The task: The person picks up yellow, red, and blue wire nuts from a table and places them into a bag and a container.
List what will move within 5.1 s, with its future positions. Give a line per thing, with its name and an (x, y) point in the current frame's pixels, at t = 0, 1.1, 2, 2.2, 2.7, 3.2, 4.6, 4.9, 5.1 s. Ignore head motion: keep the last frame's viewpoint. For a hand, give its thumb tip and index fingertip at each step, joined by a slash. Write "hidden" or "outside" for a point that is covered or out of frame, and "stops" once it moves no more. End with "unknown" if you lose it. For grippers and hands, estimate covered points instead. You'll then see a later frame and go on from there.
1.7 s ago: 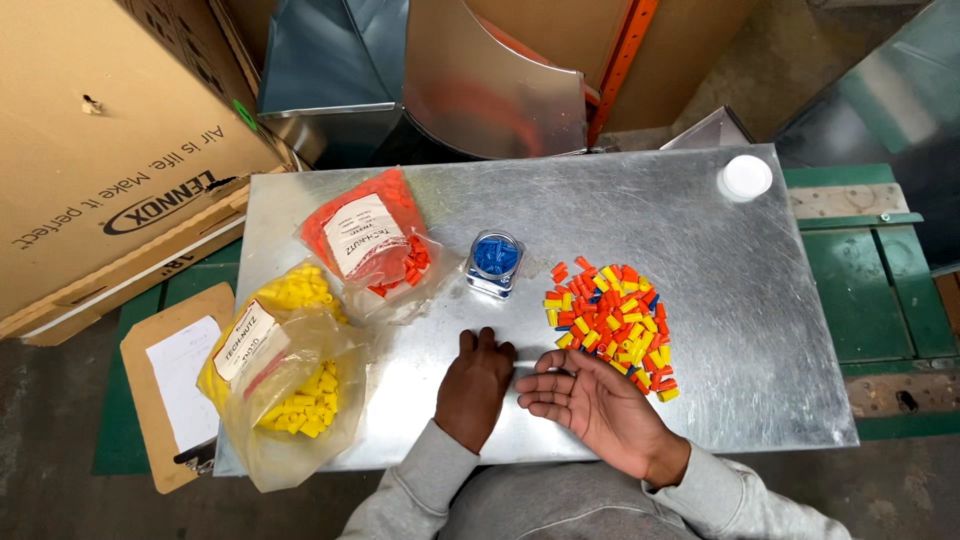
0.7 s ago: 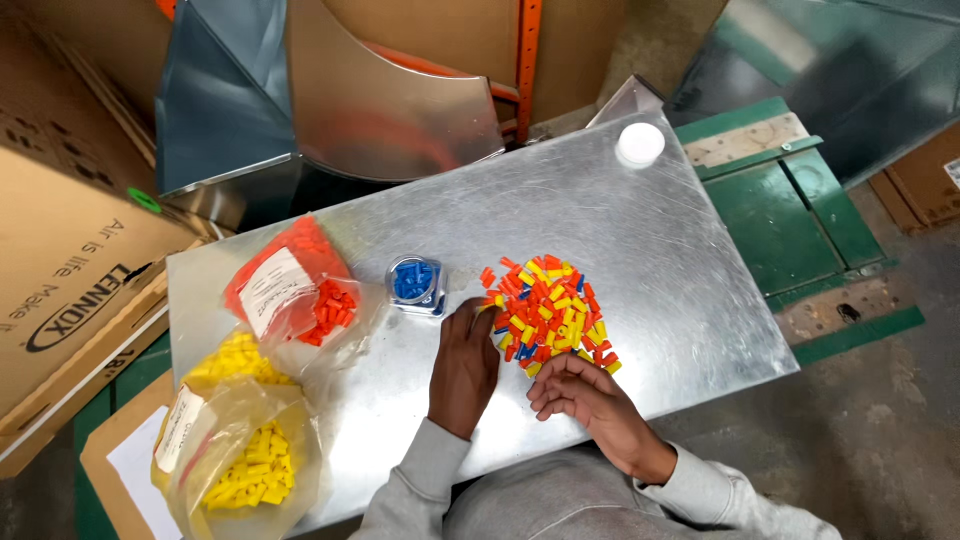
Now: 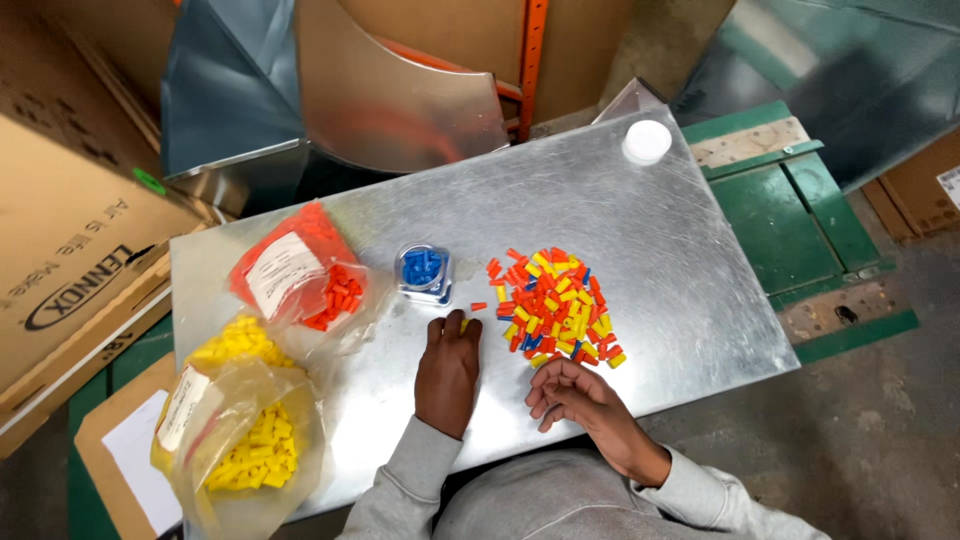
left hand: (467, 350)/(476, 326) (348, 447)/(348, 425) (433, 420)/(446, 407) (431, 430)/(441, 413) (433, 454)/(450, 447) (469, 404)/(480, 382) (357, 334)/(355, 332) (440, 338)/(441, 316) (502, 336)/(502, 316)
right hand: (549, 386)/(534, 387) (480, 377)/(466, 353) (508, 320)/(501, 325) (488, 318)/(477, 317) (328, 317)/(348, 310) (463, 280)/(448, 265) (542, 334)/(527, 324) (547, 316)/(531, 307) (554, 316)/(540, 308)

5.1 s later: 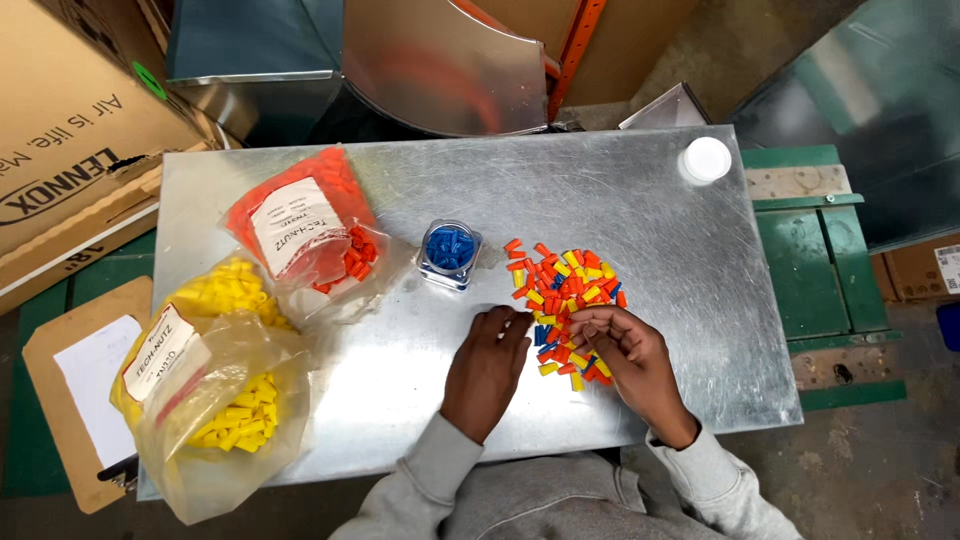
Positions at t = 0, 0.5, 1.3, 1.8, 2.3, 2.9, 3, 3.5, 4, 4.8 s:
blue wire nut: (508, 317) (508, 317) (508, 317) (509, 315) (545, 319) (590, 324) (581, 320) (491, 237) hidden hidden
left hand: (525, 336)/(530, 316) (547, 327)/(559, 307) (303, 411)/(286, 395) (244, 398)/(202, 378) (455, 389)/(458, 376) (534, 353)/(542, 345) (516, 351)/(520, 349) (434, 245)/(442, 242) (474, 294)/(468, 284) (547, 356)/(552, 337)
right hand: (588, 330)/(573, 317) (589, 335)/(581, 316) (570, 328)/(562, 313) (508, 325)/(493, 304) (540, 317)/(518, 307) (595, 331)/(585, 314) (587, 326)/(576, 309) (497, 251)/(498, 233) (572, 261)/(561, 243) (572, 352)/(565, 339)

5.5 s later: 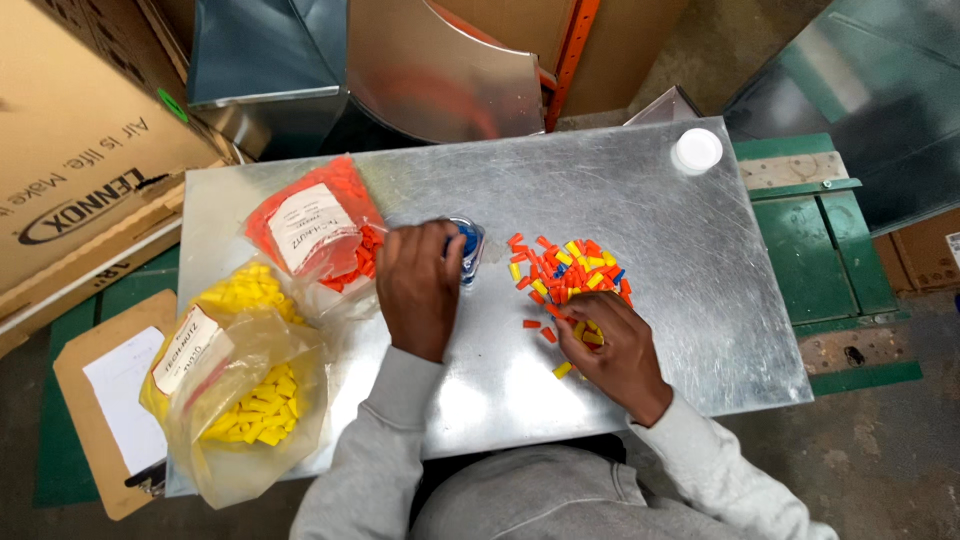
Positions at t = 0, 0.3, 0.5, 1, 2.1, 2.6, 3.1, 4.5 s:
red wire nut: (552, 310) (433, 302) hidden hidden hidden hidden hidden hidden
left hand: (463, 235)/(452, 234) (410, 319)/(406, 326) (441, 370)/(448, 368) (490, 332)/(489, 333) (453, 347)/(456, 323) (350, 241)/(350, 240) (495, 319)/(494, 296) (527, 258)/(529, 248)
right hand: (559, 321)/(561, 314) (440, 310)/(436, 301) (360, 270)/(353, 268) (577, 313)/(556, 301) (481, 362)/(483, 349) (375, 248)/(375, 237) (507, 318)/(499, 308) (543, 254)/(533, 245)

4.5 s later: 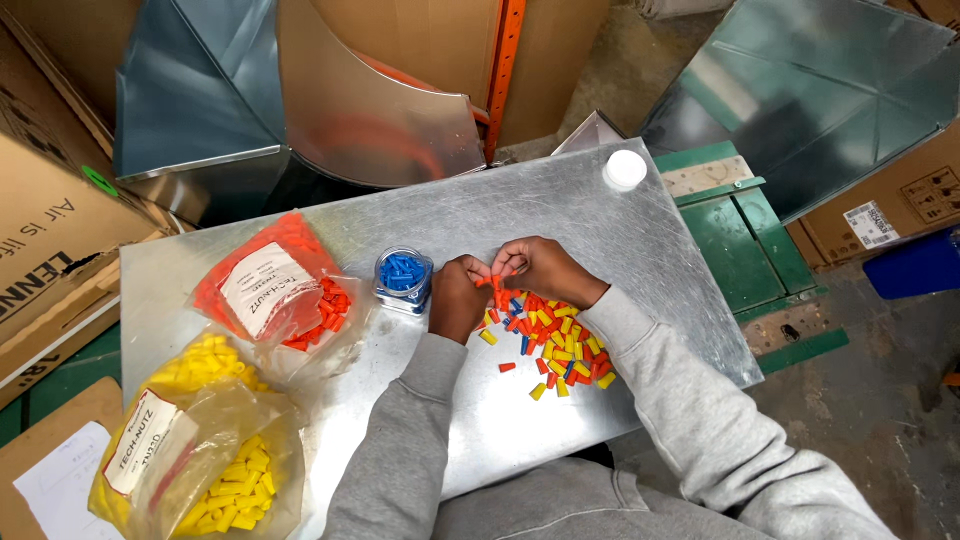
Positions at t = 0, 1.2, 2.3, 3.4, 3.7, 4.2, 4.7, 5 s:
bunch of red wire nuts: (497, 285) (347, 341) hidden hidden hidden hidden hidden hidden
red wire nut: hidden (490, 348) (490, 348) hidden hidden (426, 361) hidden hidden
yellow wire nut: hidden (484, 323) (484, 323) (478, 320) (463, 317) stops
left hand: (489, 289)/(489, 279) (330, 342)/(332, 327) (347, 375)/(313, 341) (462, 329)/(461, 314) (459, 358)/(458, 348) (361, 388)/(362, 361) (385, 417)/(395, 400) (469, 350)/(472, 321)
right hand: (504, 283)/(493, 276) (361, 337)/(344, 328) (400, 387)/(385, 388) (489, 344)/(478, 325) (491, 340)/(473, 330) (429, 369)/(418, 350) (395, 356)/(379, 334) (522, 343)/(511, 327)

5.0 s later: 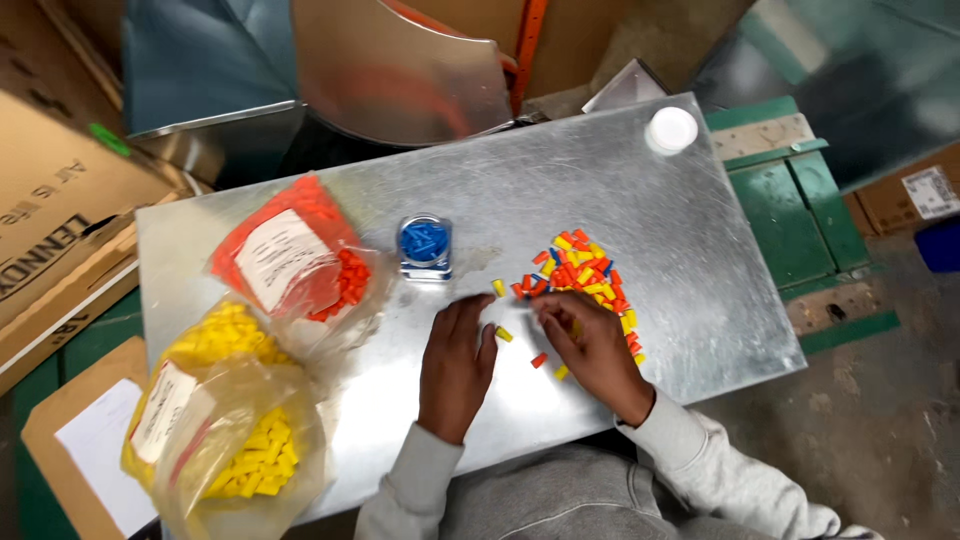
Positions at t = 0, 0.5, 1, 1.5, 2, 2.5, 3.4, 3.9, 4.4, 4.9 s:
red wire nut: hidden hidden (504, 306) (467, 332) hidden hidden hidden hidden hidden hidden
red wire nut: hidden hidden (553, 299) (559, 282) (422, 315) hidden hidden hidden hidden hidden
red wire nut: hidden hidden hidden hidden hidden hidden hidden (546, 309) (544, 303) (412, 339)
left hand: (486, 327)/(491, 296) (516, 294)/(528, 284) (503, 315)/(509, 305) (473, 342)/(471, 321) (347, 294)/(335, 288) (385, 374)/(391, 360) (548, 320)/(540, 290) (528, 311)/(539, 294) (517, 327)/(517, 312) (337, 276)/(359, 292)
right hand: (543, 321)/(532, 304) (553, 313)/(535, 294) (556, 308)/(539, 296) (562, 290)/(551, 275) (428, 314)/(415, 304) (346, 300)/(325, 269) (553, 309)/(540, 289) (551, 311)/(544, 299) (540, 314)/(550, 305) (413, 349)/(418, 335)

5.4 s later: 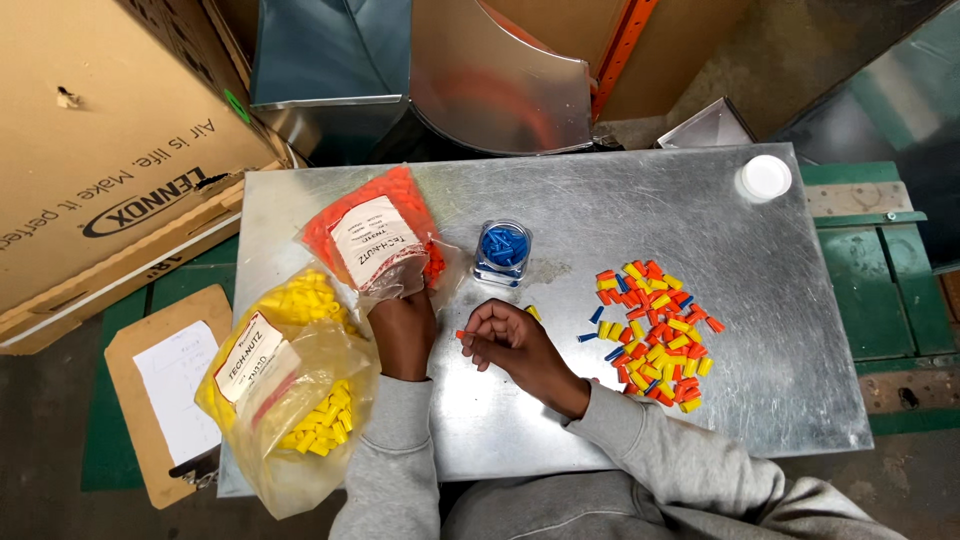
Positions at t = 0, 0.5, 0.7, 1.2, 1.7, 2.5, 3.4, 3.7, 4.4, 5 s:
red wire nut: (463, 334) (433, 250) hidden hidden hidden hidden hidden hidden hidden hidden
red wire nut: hidden hidden hidden hidden (619, 304) (625, 305) (465, 322) hidden hidden hidden
left hand: (419, 271)/(422, 285) (410, 310)/(407, 316) (432, 327)/(427, 302) (592, 322)/(598, 304) (604, 308)/(605, 282) (587, 308)/(601, 287) (404, 308)/(405, 309) (413, 357)/(422, 357) (571, 299)/(594, 280) (590, 285)/(603, 274)
right hand: (464, 343)/(466, 332) (425, 278)/(428, 272) (431, 296)/(421, 268) (631, 305)/(626, 281) (624, 314)/(611, 290) (629, 316)/(612, 292) (465, 335)/(463, 315) (388, 298)/(376, 276) (662, 296)/(648, 283) (679, 333)/(677, 299)

